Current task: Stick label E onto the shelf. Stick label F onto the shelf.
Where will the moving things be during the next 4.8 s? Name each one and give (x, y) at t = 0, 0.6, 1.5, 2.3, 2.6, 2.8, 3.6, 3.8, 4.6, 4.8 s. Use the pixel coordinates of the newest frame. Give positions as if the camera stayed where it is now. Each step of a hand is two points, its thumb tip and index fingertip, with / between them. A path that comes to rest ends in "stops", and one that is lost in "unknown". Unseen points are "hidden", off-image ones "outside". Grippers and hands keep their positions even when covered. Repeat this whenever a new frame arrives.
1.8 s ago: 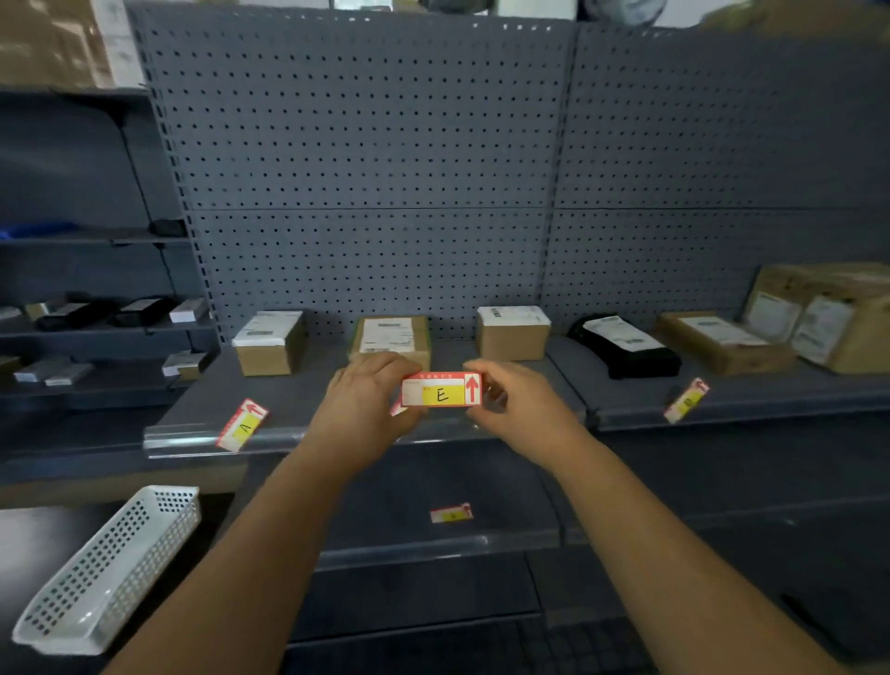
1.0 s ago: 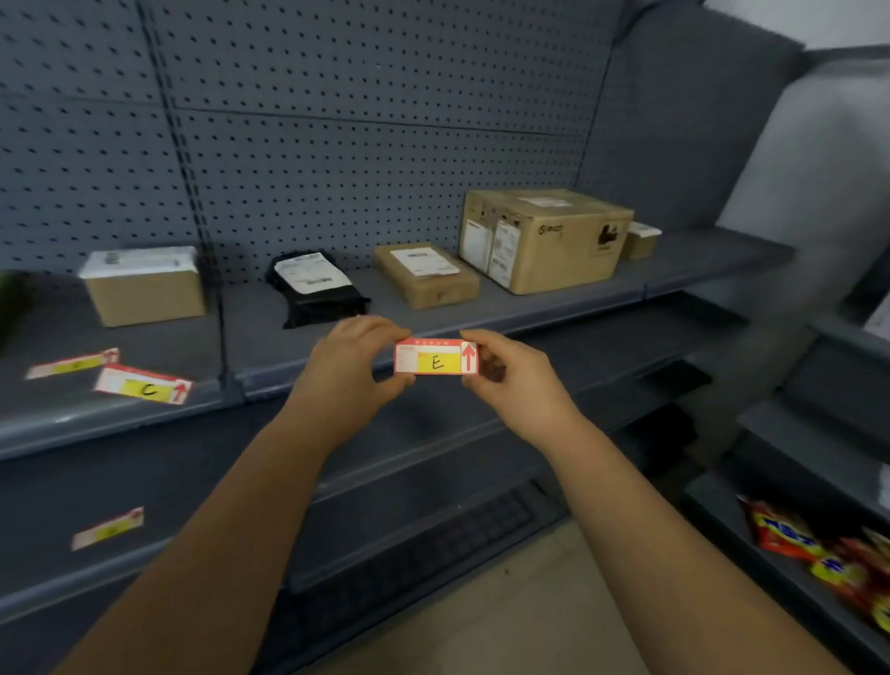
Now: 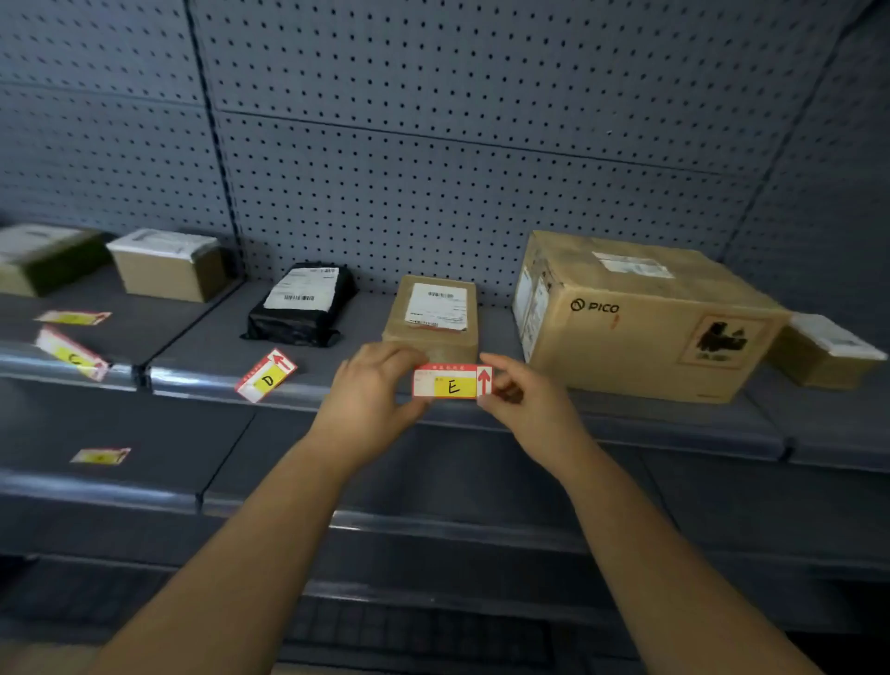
red and yellow label E: (453, 383) (452, 381) (464, 373) (455, 384) (444, 394) (440, 396) stops
left hand: (430, 397)/(424, 363) (403, 417)/(399, 387) (428, 426)/(415, 398) (435, 423)/(415, 408) (430, 430)/(412, 414) (428, 427)/(414, 408) (288, 594)/(284, 538) (129, 657)/(136, 589) outside outside
right hand: (478, 395)/(476, 350) (477, 386)/(466, 349) (488, 379)/(479, 348) (480, 381)/(463, 354) (470, 387)/(444, 365) (462, 393)/(442, 354) (359, 564)/(374, 515) (218, 633)/(256, 554) outside outside

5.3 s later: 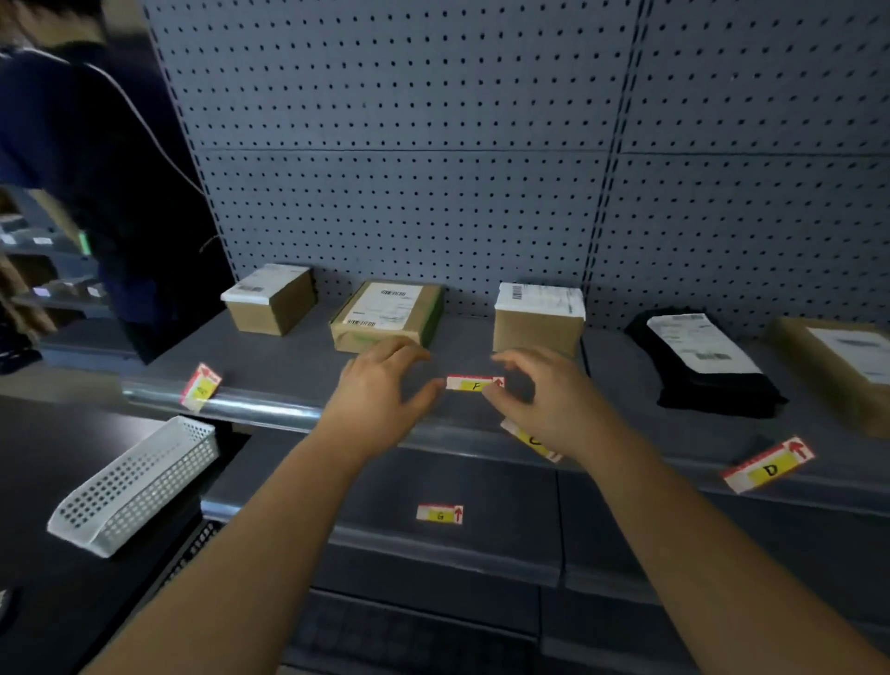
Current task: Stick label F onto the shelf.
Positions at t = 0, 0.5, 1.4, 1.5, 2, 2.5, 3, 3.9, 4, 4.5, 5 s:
red and yellow label F: (474, 384) (474, 384) (471, 382) (472, 383) (483, 376) (625, 533) outside outside outside outside outside
left hand: (441, 379)/(428, 357) (452, 346)/(443, 331) (451, 361)/(445, 345) (451, 362)/(443, 343) (455, 392)/(459, 348) (582, 546)/(586, 490) outside outside outside outside outside
right hand: (486, 385)/(491, 355) (485, 368)/(493, 344) (489, 388)/(489, 374) (494, 378)/(487, 369) (517, 375)/(511, 365) (656, 579)/(653, 525) outside outside outside outside outside

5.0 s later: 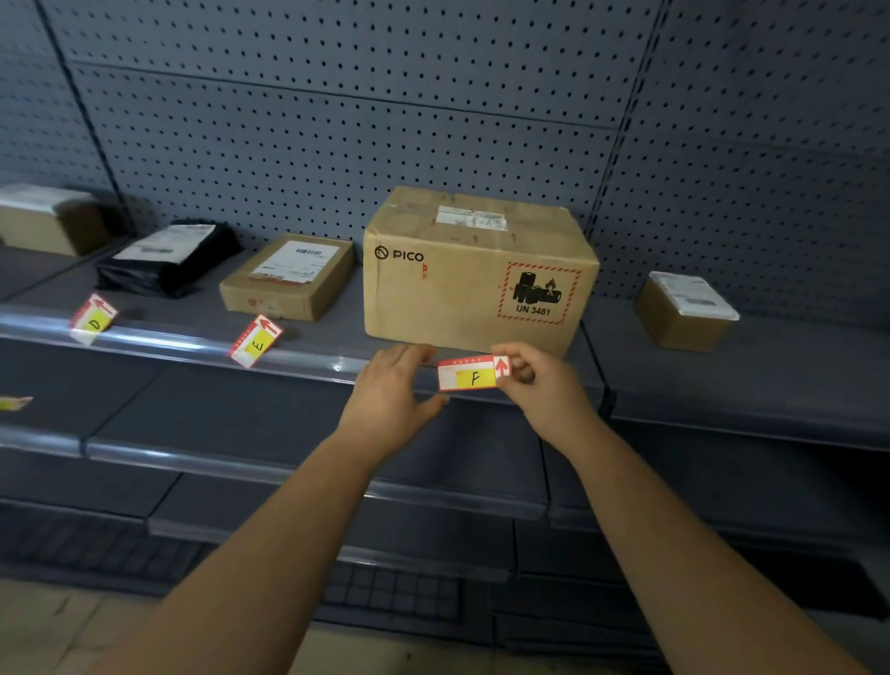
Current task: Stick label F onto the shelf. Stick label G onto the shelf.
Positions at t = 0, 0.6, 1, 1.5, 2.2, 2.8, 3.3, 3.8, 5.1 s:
red and yellow label F: (474, 373) (485, 347) (488, 346) (487, 356) (478, 361) (463, 370) stops
left hand: (442, 397)/(432, 355) (445, 398)/(438, 366) (447, 394)/(440, 366) (458, 397)/(438, 372) (462, 398)/(439, 380) (453, 397)/(438, 382) (427, 405)/(419, 372) (253, 487)/(262, 433) outside
right hand: (500, 376)/(487, 354) (508, 349)/(499, 326) (512, 349)/(503, 326) (510, 359)/(501, 336) (503, 356)/(488, 334) (487, 357)/(465, 334) (479, 398)/(477, 363) (303, 482)/(332, 433) outside

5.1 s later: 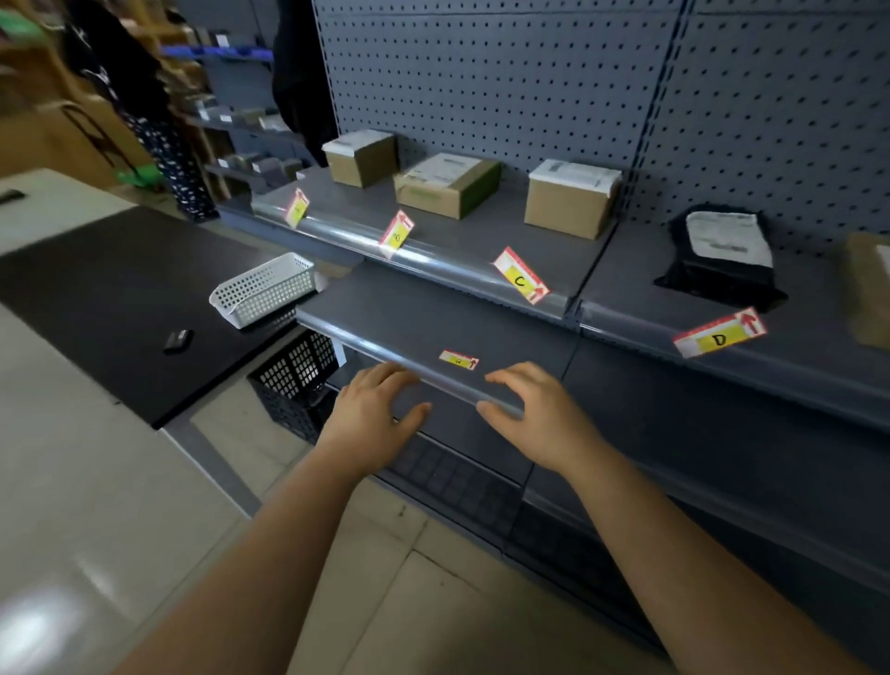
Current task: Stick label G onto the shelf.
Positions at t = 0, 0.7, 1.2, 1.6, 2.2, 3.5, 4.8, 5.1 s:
red and yellow label G: (459, 360) (459, 360) (459, 360) (459, 360) (459, 359) (431, 344) outside hidden
left hand: (428, 404)/(417, 382) (375, 364)/(384, 354) (411, 352)/(414, 344) (429, 347)/(433, 344) (428, 355)/(431, 345) (408, 349)/(424, 318) outside outside
right hand: (482, 401)/(486, 376) (400, 368)/(422, 358) (438, 359)/(455, 353) (452, 362)/(466, 357) (462, 365)/(474, 357) (442, 370)/(452, 332) outside unknown

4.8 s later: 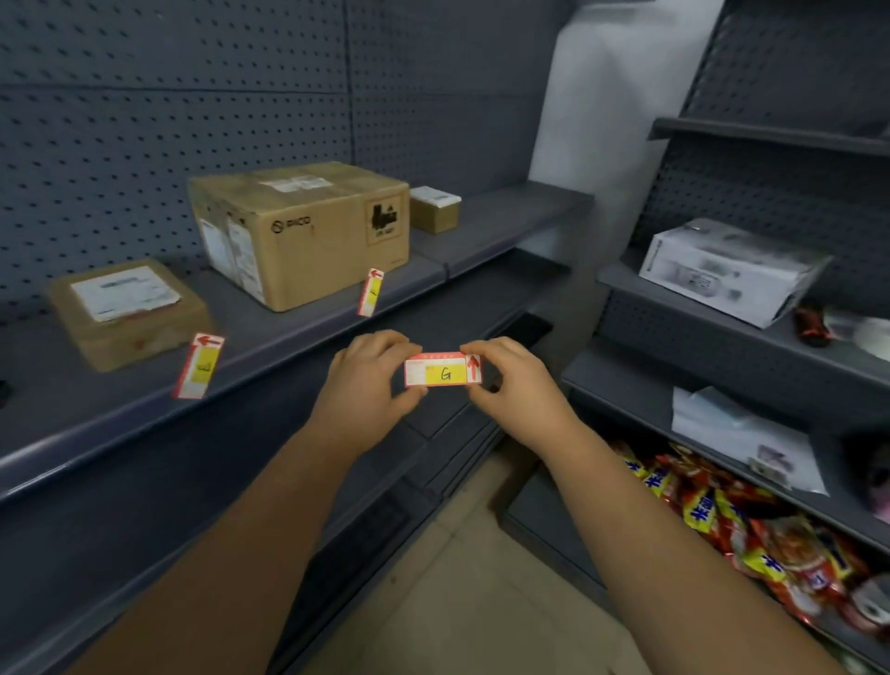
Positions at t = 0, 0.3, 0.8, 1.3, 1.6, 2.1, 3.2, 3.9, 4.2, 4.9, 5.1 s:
red and yellow label G: (444, 370) (503, 335) (531, 284) (510, 236) (501, 217) (501, 215) (489, 222) (488, 234) (483, 238) stops
left hand: (421, 388)/(418, 347) (486, 350)/(484, 318) (521, 295)/(514, 271) (502, 246)/(495, 229) (496, 224)/(488, 208) (499, 227)/(485, 210) (483, 262)/(472, 253) (486, 263)/(475, 259) (491, 254)/(479, 254) (497, 255)/(480, 247) (495, 263)/(475, 254)
right hand: (470, 386)/(460, 347) (525, 349)/(516, 318) (546, 294)/(538, 270) (524, 242)/(516, 225) (516, 223)/(506, 206) (516, 211)/(507, 200) (503, 213)/(496, 206) (503, 222)/(493, 217) (495, 223)/(485, 222) (507, 244)/(498, 241) (513, 251)/(500, 246)

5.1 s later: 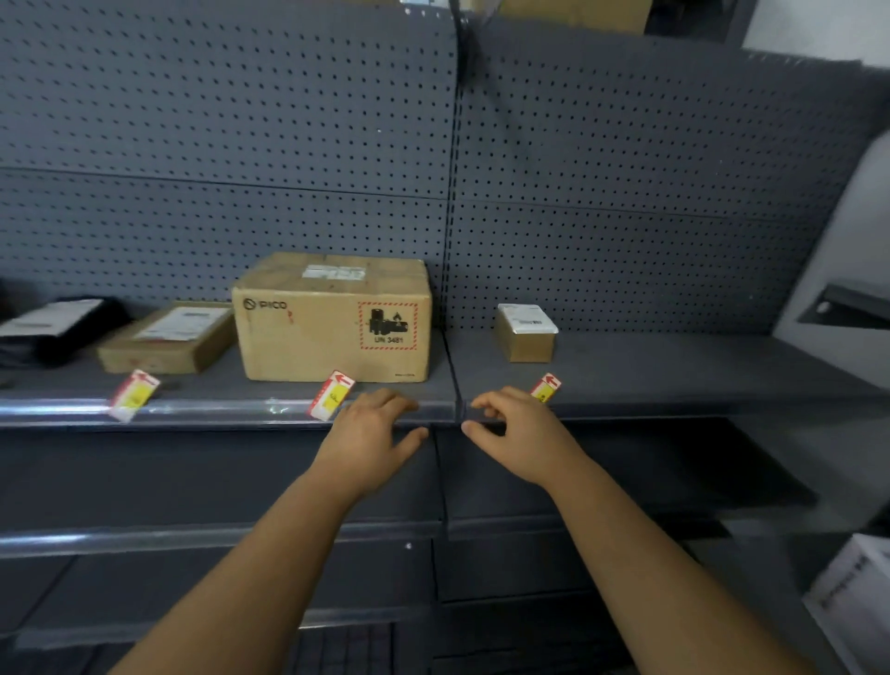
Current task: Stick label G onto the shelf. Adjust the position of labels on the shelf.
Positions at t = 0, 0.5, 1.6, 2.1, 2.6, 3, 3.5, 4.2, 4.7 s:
left hand: (424, 428)/(416, 404) outside outside outside outside outside outside outside outside
right hand: (465, 423)/(472, 408) (1, 570)/(57, 509) outside outside outside outside outside outside outside

